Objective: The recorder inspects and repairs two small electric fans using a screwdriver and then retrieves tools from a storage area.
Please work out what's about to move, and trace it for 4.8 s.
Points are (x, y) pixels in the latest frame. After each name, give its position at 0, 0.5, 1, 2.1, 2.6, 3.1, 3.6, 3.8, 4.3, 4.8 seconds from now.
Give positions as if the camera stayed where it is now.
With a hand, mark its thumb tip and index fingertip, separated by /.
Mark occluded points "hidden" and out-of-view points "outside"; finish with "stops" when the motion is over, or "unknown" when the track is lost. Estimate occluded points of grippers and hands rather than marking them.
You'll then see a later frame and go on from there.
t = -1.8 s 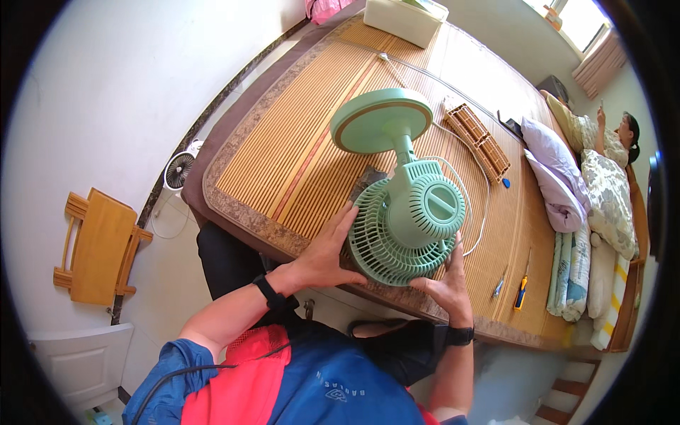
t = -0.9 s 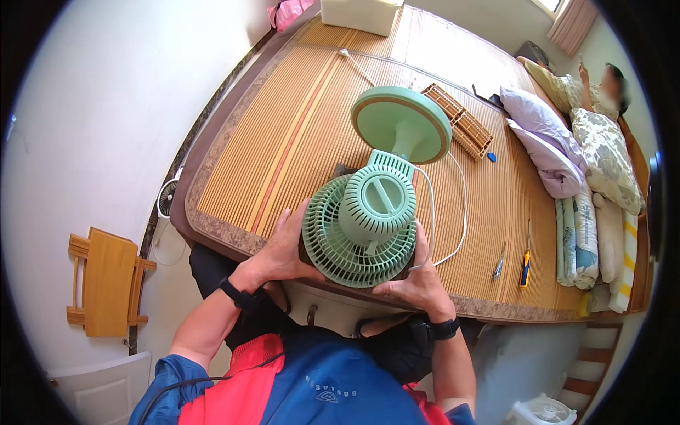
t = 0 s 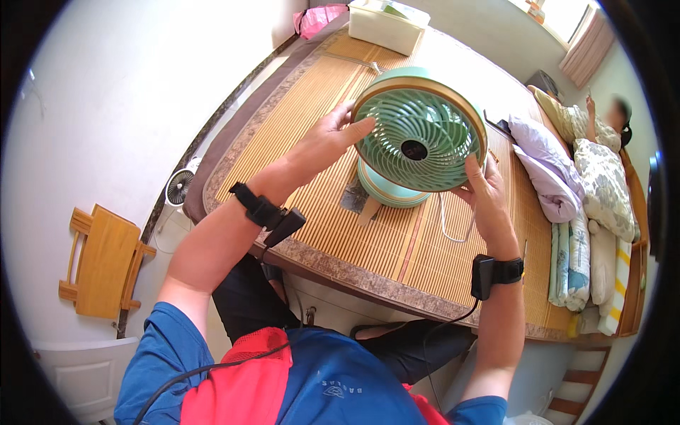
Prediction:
green desk fan: (414, 147) (430, 145) (414, 150) (409, 155) (406, 155) (401, 155) (394, 154) (393, 145) (389, 145) (385, 138)
left hand: (376, 118)/(372, 108) (395, 113)/(377, 91) (362, 96)/(357, 84) (359, 128)/(349, 93) (354, 131)/(344, 97) (355, 140)/(341, 101) (355, 128)/(342, 96) (353, 117)/(340, 89) (332, 107)/(325, 85) (327, 103)/(323, 84)
right hand: (469, 155)/(462, 145) (499, 152)/(473, 157) (489, 147)/(457, 161) (483, 155)/(453, 166) (412, 218)/(423, 204) (398, 216)/(404, 209) (445, 211)/(448, 213) (472, 221)/(466, 231) (479, 260)/(475, 258) (476, 349)/(478, 344)

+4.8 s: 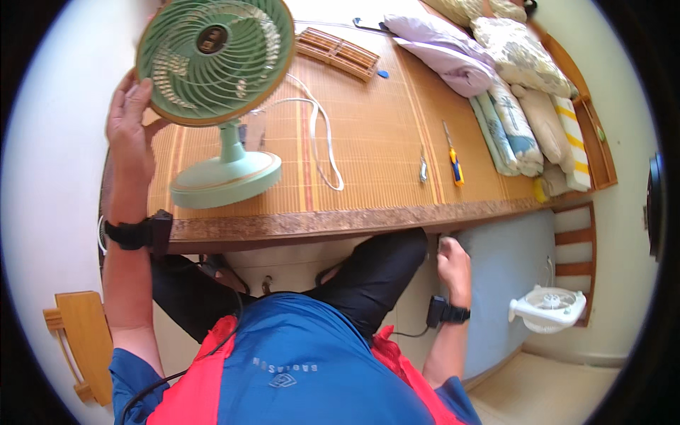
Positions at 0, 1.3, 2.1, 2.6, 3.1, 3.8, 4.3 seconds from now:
green desk fan: (218, 81) outside outside stops
white panda fan: (102, 234) (102, 234) (102, 234) (102, 234) (102, 234) (104, 228) (104, 252)
left hand: (148, 81)/(148, 67) outside (220, 14)/(212, 0) (92, 249)/(90, 247) (127, 254)/(132, 264) (120, 240)/(127, 243) (127, 269)/(131, 270)
right hand: (440, 249)/(440, 242) outside (340, 8)/outside (250, 120)/(246, 92) (152, 201)/(139, 170) stops

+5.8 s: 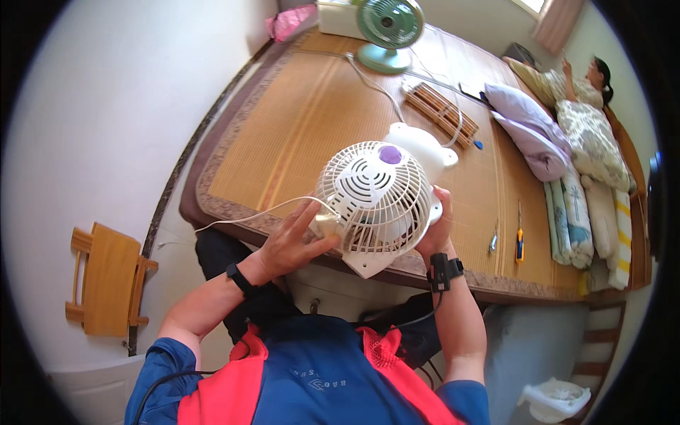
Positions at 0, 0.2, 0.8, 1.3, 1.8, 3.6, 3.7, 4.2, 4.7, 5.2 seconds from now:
white panda fan: (380, 197) (395, 198) (398, 196) (388, 200) stops
yellow and blue screwdriver: (520, 238) (520, 238) (520, 238) (520, 238) (520, 238) (436, 256) (434, 256) (424, 256) (418, 260) (412, 261)
left hand: (318, 240)/(335, 239) (336, 247)/(358, 248) (349, 264)/(368, 260) (355, 281)/(369, 275) (357, 288)/(368, 283) (401, 189)/(411, 173) (402, 189)/(412, 174) (416, 195)/(424, 182) stops
right hand: (438, 186)/(406, 177) (443, 187)/(416, 180) (436, 185)/(415, 183) (449, 219)/(445, 212) (444, 236)/(443, 225) (435, 253)/(447, 240) (433, 253)/(445, 240) (424, 264)/(430, 246) (423, 267)/(429, 254) (418, 273)/(420, 257)

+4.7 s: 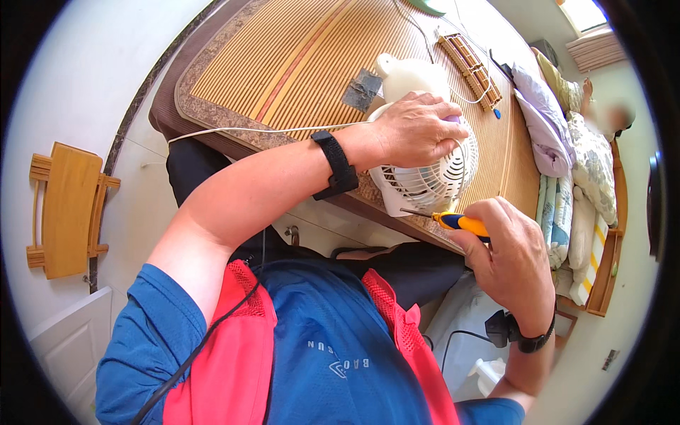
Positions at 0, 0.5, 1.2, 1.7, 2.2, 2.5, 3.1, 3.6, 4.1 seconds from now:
white panda fan: (421, 143) (420, 144) (423, 151) (424, 152) (420, 150) (420, 150) (430, 152) (432, 130) (429, 132)
yellow and blue screwdriver: (455, 221) (448, 222) (504, 207) (503, 212) (507, 216) (509, 214) (532, 214) (523, 217) (490, 195)
left hand: (455, 145)/(466, 136) (456, 144)/(464, 136) (435, 201)/(454, 122) (418, 188)/(457, 126) (404, 188)/(459, 137) (405, 191)/(460, 138) (398, 193)/(454, 136) (423, 168)/(454, 109) (411, 165)/(457, 116)
right hand: (466, 232)/(477, 220) (462, 238)/(470, 222) (506, 207)/(519, 206) (511, 215)/(525, 208) (509, 230)/(522, 215) (512, 226)/(524, 213) (528, 223)/(539, 212) (525, 224)/(537, 216) (495, 204)/(506, 194)

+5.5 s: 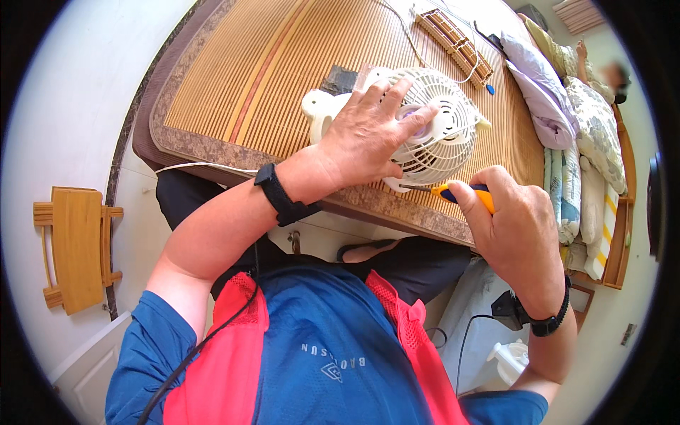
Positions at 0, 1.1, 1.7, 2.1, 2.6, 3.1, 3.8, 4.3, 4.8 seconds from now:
yellow and blue screwdriver: (452, 192) (444, 198) (449, 189) (452, 192) (450, 198) (451, 200) (475, 185) (468, 173) (472, 178)
left hand: (395, 164)/(438, 108) (398, 169)/(438, 109) (396, 167)/(437, 107) (398, 168)/(437, 106) (387, 157)/(423, 100) (364, 198)/(375, 179) (433, 190)/(436, 180) (432, 181)/(425, 171) (436, 187)/(433, 172)
right hand: (460, 199)/(481, 191) (450, 217)/(469, 200) (468, 201)/(488, 194) (456, 203)/(478, 189) (456, 212)/(476, 192) (461, 204)/(477, 187) (463, 190)/(474, 162) (463, 184)/(465, 147) (455, 174)/(467, 139)

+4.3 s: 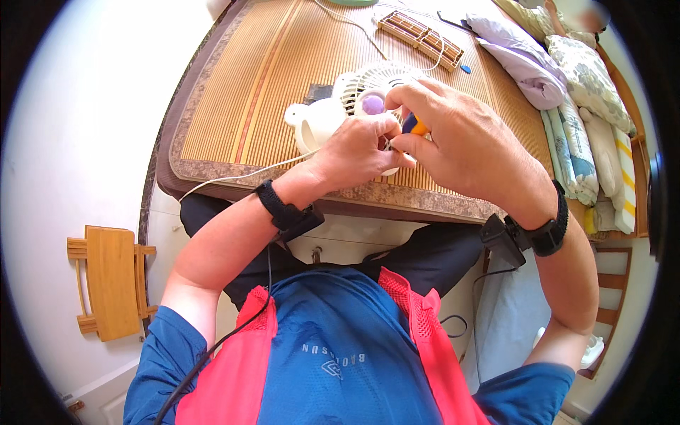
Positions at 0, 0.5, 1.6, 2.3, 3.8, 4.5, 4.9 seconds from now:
white panda fan: (367, 115) (367, 115) (369, 115) (368, 114) (382, 115) (388, 96) (396, 96)
yellow and blue screwdriver: (412, 126) (416, 129) (411, 120) (418, 122) (542, 182) (506, 147) (472, 128)
left hand: (403, 154)/(395, 148) (407, 158)/(402, 146) (395, 155)/(395, 146) (379, 165)/(387, 157) (465, 167)/(466, 159) (345, 141)/(376, 102) (347, 114)/(341, 79)
right hand: (411, 138)/(399, 105) (397, 129)/(399, 98) (400, 125)/(391, 85) (419, 123)/(406, 97) (555, 184)/(560, 178) (527, 148)/(530, 137) (494, 131)/(500, 114)

